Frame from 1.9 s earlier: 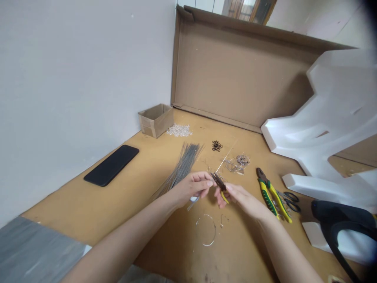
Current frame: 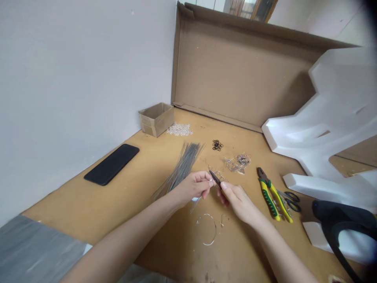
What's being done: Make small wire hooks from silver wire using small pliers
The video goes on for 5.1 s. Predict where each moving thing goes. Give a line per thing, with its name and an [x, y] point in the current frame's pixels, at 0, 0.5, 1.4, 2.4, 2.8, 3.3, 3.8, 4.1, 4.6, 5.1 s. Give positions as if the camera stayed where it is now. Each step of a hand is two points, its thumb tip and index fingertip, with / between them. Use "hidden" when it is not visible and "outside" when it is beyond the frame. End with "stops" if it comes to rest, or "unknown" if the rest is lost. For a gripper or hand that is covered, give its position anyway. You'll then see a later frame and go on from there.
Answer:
small yellow-handled pliers: [220, 184] [220, 184] [220, 185] [222, 181] [229, 185] [242, 173] [221, 184] [221, 186] [231, 179] [232, 178]
long silver wire: [216, 176] [216, 176] [217, 171] [221, 167] [229, 162] [225, 167] [210, 148] [209, 149] [226, 149] [226, 158]
left hand: [216, 182]/[212, 186] [217, 186]/[214, 188] [215, 185]/[212, 186] [218, 185]/[214, 189] [218, 184]/[215, 189] [218, 186]/[217, 190] [213, 175]/[210, 179] [214, 177]/[212, 181] [197, 168]/[196, 169] [211, 196]/[204, 182]
right hand: [222, 184]/[220, 199] [216, 189]/[221, 200] [213, 186]/[221, 196] [222, 183]/[226, 193] [228, 190]/[232, 197] [232, 177]/[230, 176] [212, 191]/[209, 191] [209, 195]/[208, 194] [218, 184]/[219, 184] [221, 184]/[221, 183]

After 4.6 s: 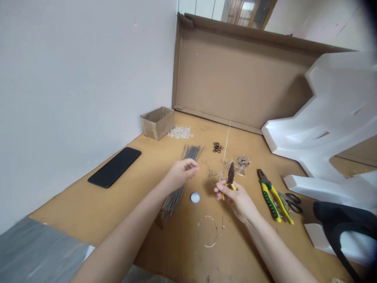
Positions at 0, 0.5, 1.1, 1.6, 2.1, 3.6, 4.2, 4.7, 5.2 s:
small yellow-handled pliers: [230, 180] [231, 179] [229, 181] [222, 188] [223, 185] [221, 188] stops
long silver wire: [226, 151] [226, 160] [225, 154] [223, 142] [220, 142] [228, 175] [231, 175] [243, 171] [241, 159]
left hand: [198, 170]/[197, 171] [211, 197]/[205, 184] [215, 202]/[208, 193] [214, 180]/[216, 179] [213, 178]/[214, 185] [214, 190]/[213, 195] stops
right hand: [218, 186]/[219, 186] [221, 185]/[221, 184] [217, 188]/[217, 188] [209, 193]/[213, 195] [214, 189]/[212, 191] [219, 193]/[219, 200] [219, 190]/[222, 199] [216, 189]/[220, 198] [216, 192]/[216, 198]

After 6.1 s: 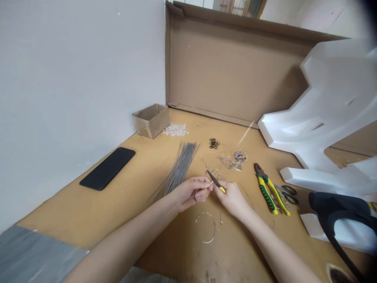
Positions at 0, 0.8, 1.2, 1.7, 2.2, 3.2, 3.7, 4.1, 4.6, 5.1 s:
small yellow-handled pliers: [217, 184] [217, 181] [219, 181] [218, 183] [218, 183] [218, 183] [218, 180] [217, 182] [230, 171] [226, 173]
long silver wire: [234, 153] [224, 168] [223, 168] [219, 166] [222, 159] [234, 155] [229, 162] [229, 163] [241, 155] [249, 145]
short silver wire piece: hidden hidden hidden hidden hidden hidden hidden hidden [215, 180] [163, 158]
left hand: [210, 184]/[211, 190] [212, 182]/[210, 189] [213, 182]/[211, 190] [214, 184]/[213, 191] [211, 185]/[215, 189] [212, 184]/[210, 191] [212, 183]/[210, 189] [213, 183]/[210, 190] [213, 187]/[210, 194] [168, 157]/[167, 158]
right hand: [213, 185]/[214, 194] [211, 185]/[217, 200] [213, 185]/[218, 194] [217, 190]/[214, 194] [217, 188]/[216, 196] [213, 185]/[218, 193] [217, 182]/[219, 187] [211, 186]/[218, 196] [225, 172]/[226, 180] [220, 175]/[224, 185]

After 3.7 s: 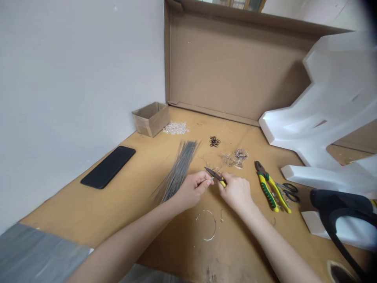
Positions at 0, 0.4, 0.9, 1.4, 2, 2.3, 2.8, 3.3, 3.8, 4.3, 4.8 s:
small yellow-handled pliers: [219, 178] [218, 180] [230, 169] [226, 171] [215, 180] [216, 181] [216, 182] [216, 183] [217, 180] stops
long silver wire: [230, 160] [230, 161] [242, 153] [249, 143] [227, 157] [229, 151] [222, 149] [226, 149] [226, 150] [222, 155] [223, 149]
short silver wire piece: hidden hidden [216, 178] [164, 157] [160, 165] stops
left hand: [213, 181]/[211, 187] [213, 181]/[210, 188] [213, 185]/[211, 192] [168, 155]/[167, 156] [214, 180]/[210, 183] [214, 179]/[211, 184] [211, 179]/[211, 185] [211, 181]/[212, 186] [211, 181]/[208, 185] [213, 179]/[211, 185] [214, 179]/[212, 186]
right hand: [218, 180]/[220, 185] [212, 184]/[219, 194] [226, 170]/[227, 179] [221, 174]/[225, 183] [212, 185]/[211, 192] [211, 187]/[210, 192] [212, 186]/[212, 192] [213, 184]/[211, 191] [214, 180]/[217, 190] [213, 185]/[211, 191] [213, 183]/[211, 189]

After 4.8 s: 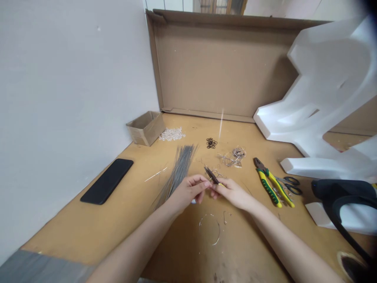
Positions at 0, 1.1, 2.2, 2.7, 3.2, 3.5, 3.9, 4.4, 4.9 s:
small yellow-handled pliers: [215, 181] [217, 181] [218, 181] [216, 184] [217, 183] [231, 168] [238, 165] [222, 201] [218, 203]
long silver wire: [217, 150] [215, 157] [223, 152] [222, 149] [213, 154] [228, 144] [241, 156] [246, 224] [242, 222]
left hand: [210, 182]/[209, 189] [210, 182]/[210, 190] [213, 185]/[210, 191] [211, 183]/[210, 187] [208, 180]/[208, 185] [209, 181]/[210, 186] [212, 188]/[210, 193] [201, 172]/[201, 176] [199, 172]/[199, 172]
right hand: [211, 185]/[210, 192] [215, 185]/[216, 193] [215, 182]/[217, 189] [214, 186]/[213, 194] [216, 189]/[213, 193] [223, 176]/[221, 178] [226, 170]/[221, 173] [213, 192]/[204, 185] [210, 197]/[204, 188]

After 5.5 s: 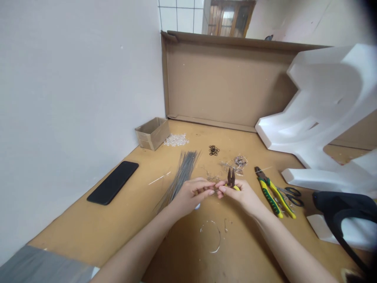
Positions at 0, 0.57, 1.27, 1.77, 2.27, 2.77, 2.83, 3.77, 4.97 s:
small yellow-handled pliers: [232, 183] [257, 166] [243, 174] [233, 179] [222, 183] [218, 186] [218, 185] [216, 188] [217, 190]
long silver wire: [242, 177] [244, 165] [231, 177] [229, 178] [224, 172] [213, 165] [216, 165] [217, 177] [216, 179]
left hand: [213, 192]/[218, 188] [213, 188]/[213, 193] [217, 194]/[219, 194] [217, 193]/[216, 191] [213, 188]/[211, 192] [207, 182]/[205, 185] [208, 184]/[205, 187] [213, 190]/[211, 193] [210, 192]/[209, 192]
right hand: [221, 187]/[217, 187] [243, 168]/[238, 165] [228, 175]/[230, 176] [221, 182]/[222, 183] [215, 187]/[215, 189] [216, 191]/[213, 193] [216, 192]/[213, 194] [216, 195]/[212, 199] [215, 196]/[219, 203]

